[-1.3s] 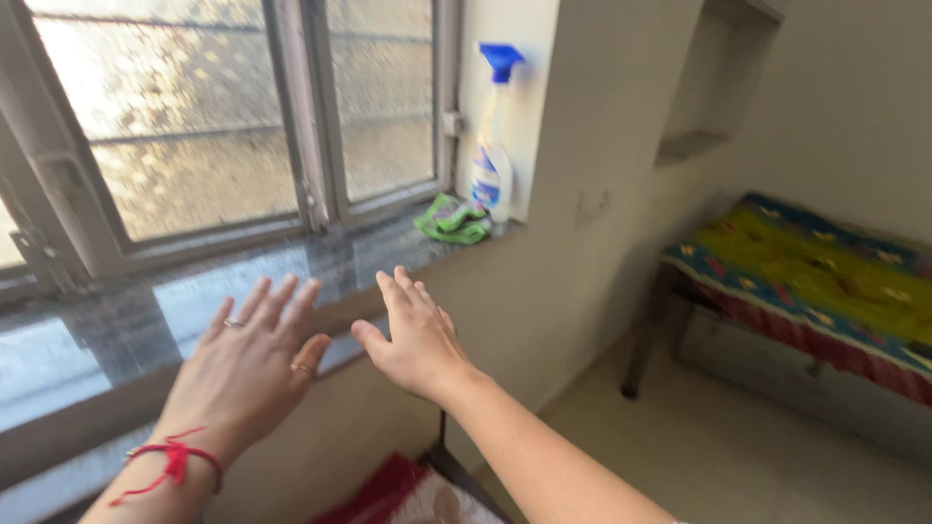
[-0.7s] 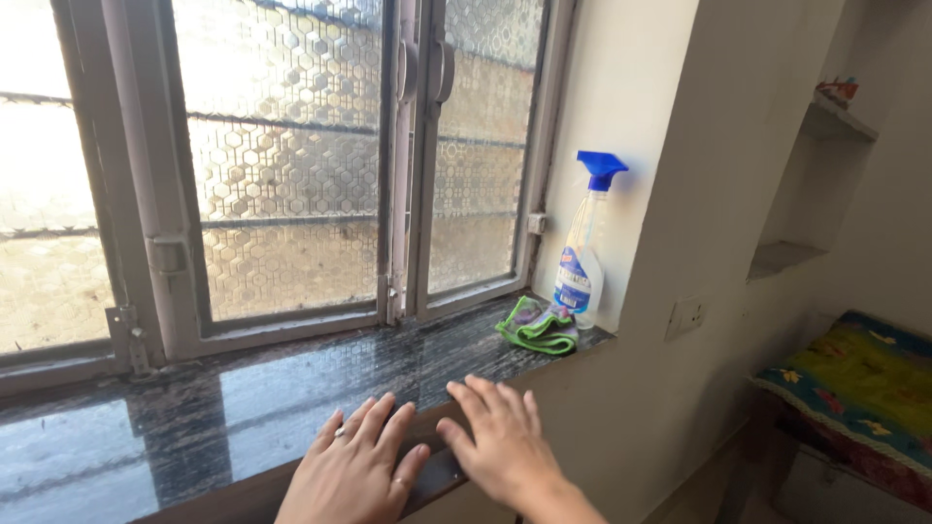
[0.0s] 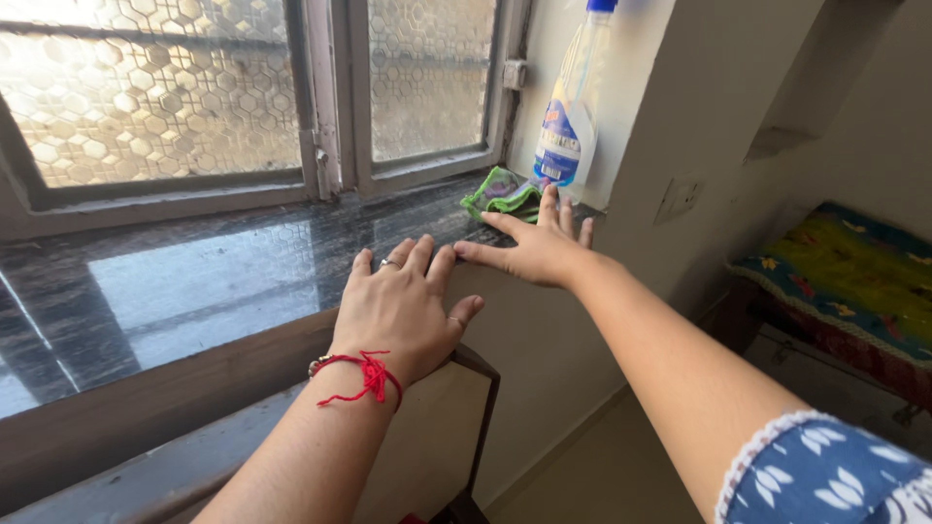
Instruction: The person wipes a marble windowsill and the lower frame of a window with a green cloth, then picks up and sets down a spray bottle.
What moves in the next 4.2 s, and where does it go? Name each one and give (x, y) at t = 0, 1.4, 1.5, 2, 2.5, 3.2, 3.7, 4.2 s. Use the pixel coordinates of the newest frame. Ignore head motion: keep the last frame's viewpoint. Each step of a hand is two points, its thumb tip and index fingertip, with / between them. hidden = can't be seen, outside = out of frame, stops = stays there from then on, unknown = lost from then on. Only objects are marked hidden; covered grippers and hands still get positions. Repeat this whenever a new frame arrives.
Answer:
green and purple cloth: (504, 195) (183, 277) outside outside outside outside outside outside
left hand: (476, 301)/(444, 245) (67, 518)/(102, 424) outside outside outside outside outside outside
right hand: (464, 254)/(489, 215) (235, 268)/(243, 222) (84, 272)/(132, 198) outside outside outside outside outside

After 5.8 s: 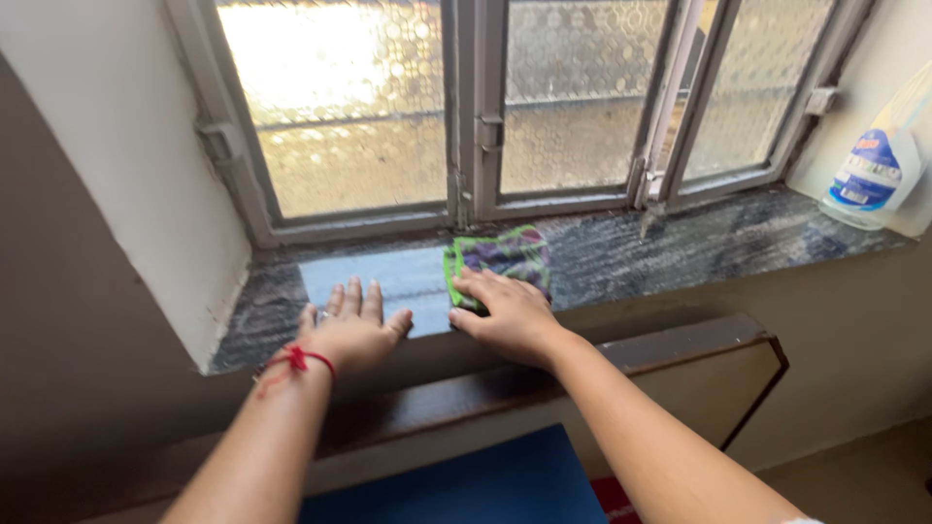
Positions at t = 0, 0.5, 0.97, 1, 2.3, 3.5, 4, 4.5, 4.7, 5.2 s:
green and purple cloth: (499, 262) (487, 267) (456, 275) (456, 275) (313, 314) (289, 295) (290, 281) (253, 279) (274, 275) (410, 262)
left hand: (409, 315)/(372, 284) (388, 334)/(362, 294) (287, 338)/(277, 310) (289, 340)/(277, 309) (285, 331)/(272, 294) (285, 319)/(261, 284) (292, 334)/(275, 295) stops
right hand: (453, 317)/(457, 281) (446, 322)/(450, 286) (459, 280)/(476, 247) (459, 281)/(474, 252) (319, 325)/(326, 287) (292, 314)/(298, 280) (303, 284)/(298, 260) (271, 279)/(271, 258) (288, 270)/(296, 253) (424, 255)/(432, 234)

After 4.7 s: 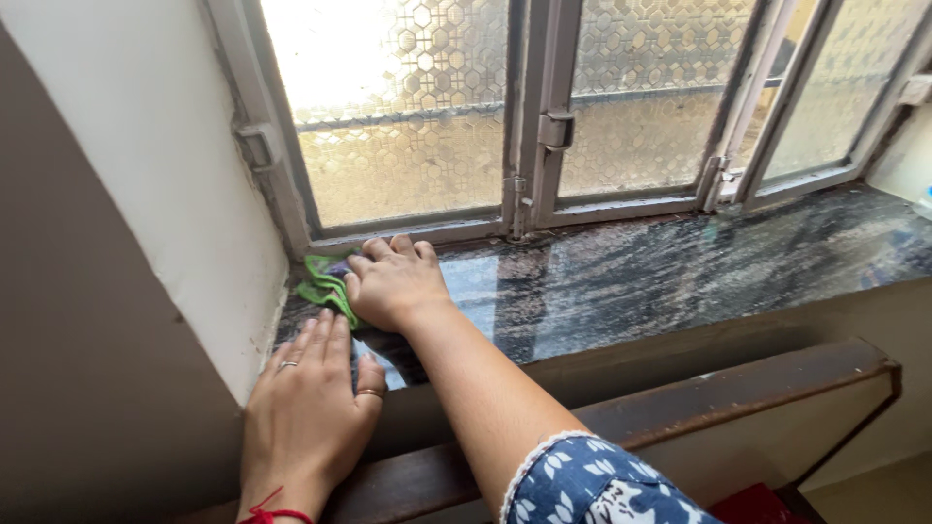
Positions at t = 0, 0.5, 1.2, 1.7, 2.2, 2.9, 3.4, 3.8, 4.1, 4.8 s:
green and purple cloth: (332, 284) (477, 270) (516, 330) (519, 290) (500, 254) (557, 277) (561, 233) (592, 247) (637, 242) (681, 275)
left hand: (367, 358)/(336, 316) (364, 357)/(334, 312) (363, 357)/(347, 311) (464, 279)/(429, 258) (497, 270)/(471, 247) (502, 278)/(489, 252) (559, 258)/(539, 232) (568, 263)/(543, 245) stops
right hand: (349, 280)/(353, 259) (496, 263)/(499, 239) (536, 327)/(544, 287) (527, 288)/(558, 255) (503, 258)/(522, 229) (573, 279)/(592, 247) (574, 247)/(572, 224) (617, 240)/(610, 219) (664, 238)/(662, 215) (703, 279)/(721, 250)

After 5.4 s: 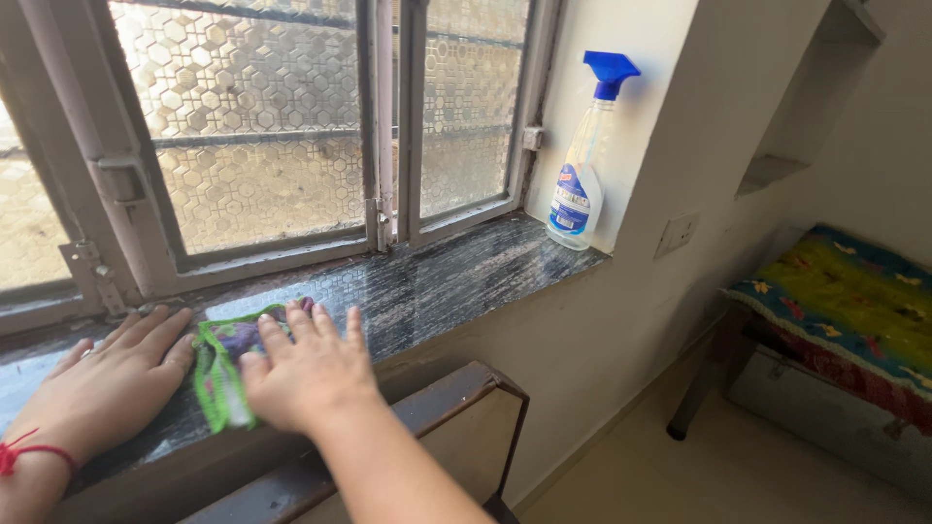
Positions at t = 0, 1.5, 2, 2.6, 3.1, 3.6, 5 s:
green and purple cloth: (239, 355) (366, 268) (384, 270) (433, 257) (449, 265) (458, 287) (491, 253)
left hand: (188, 349)/(181, 309) (358, 298)/(349, 268) (356, 296)/(348, 270) (359, 302)/(346, 273) (350, 291)/(339, 276) (350, 314)/(343, 288) (452, 283)/(458, 251)
right hand: (251, 353)/(269, 310) (380, 266)/(390, 243) (406, 266)/(415, 246) (449, 249)/(469, 232) (463, 266)/(486, 244) (470, 292)/(499, 266) (450, 275)/(474, 248)

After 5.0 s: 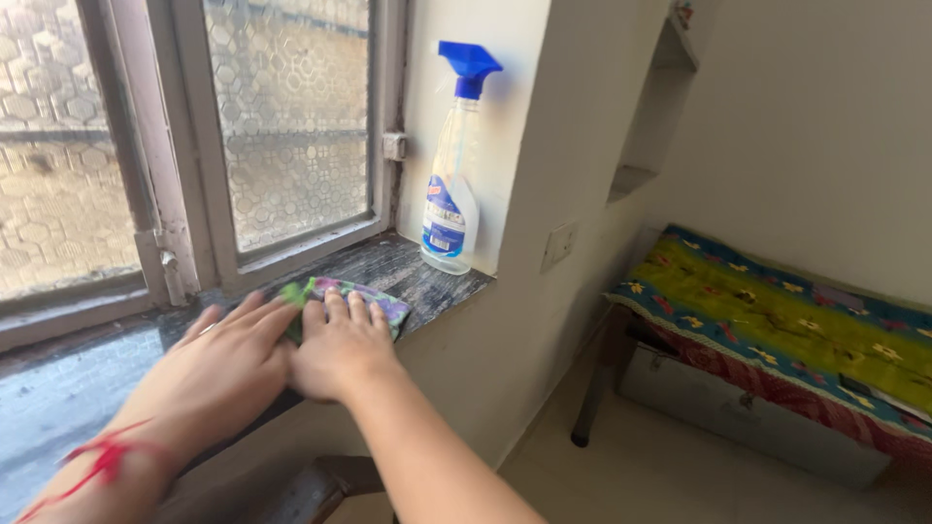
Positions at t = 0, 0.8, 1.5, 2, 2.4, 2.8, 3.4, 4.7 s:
green and purple cloth: (338, 300) (359, 255) (370, 251) (398, 283) (434, 280) (431, 274) (373, 273) (360, 246)
left hand: (276, 351)/(289, 302) (338, 311)/(299, 305) (346, 296)/(313, 296) (339, 294)/(312, 300) (335, 291)/(308, 299) (337, 290)/(308, 302) (328, 288)/(316, 289) (397, 254)/(382, 237)
right hand: (275, 338)/(316, 294) (337, 257)/(360, 243) (350, 258)/(371, 243) (382, 309)/(385, 286) (426, 296)/(429, 274) (422, 290)/(427, 269) (355, 301)/(357, 278) (423, 196)/(465, 183)

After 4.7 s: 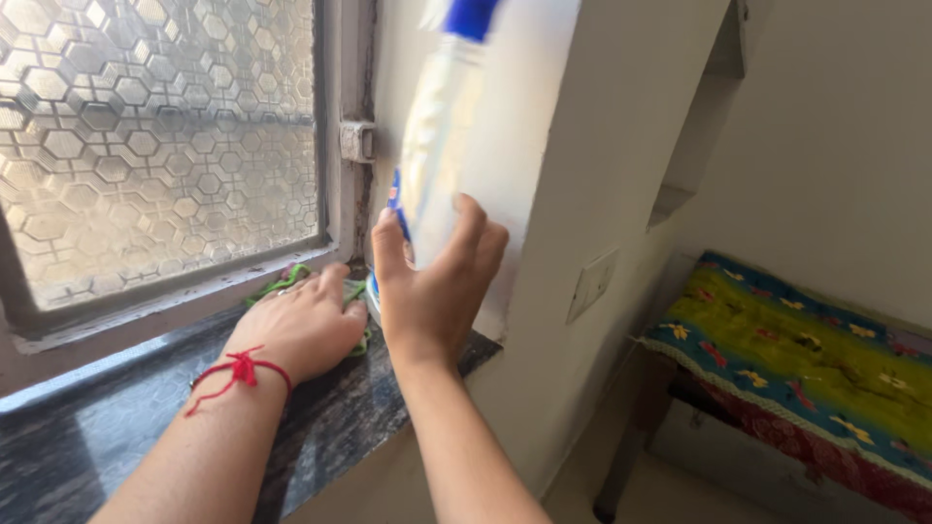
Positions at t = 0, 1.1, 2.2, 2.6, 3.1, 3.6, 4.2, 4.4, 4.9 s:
green and purple cloth: (303, 285) (363, 297) (291, 354) (149, 365) outside outside outside outside outside
clear spray bottle with blue trigger: (434, 146) (443, 99) (376, 125) hidden hidden hidden hidden hidden hidden
left hand: (357, 299)/(341, 270) (420, 367)/(428, 338) (345, 395)/(370, 355) (231, 450)/(242, 375) outside outside outside outside outside
right hand: (389, 219)/(457, 200) (398, 224)/(470, 172) (378, 250)/(445, 204) (217, 351)/(232, 334) outside outside outside outside outside

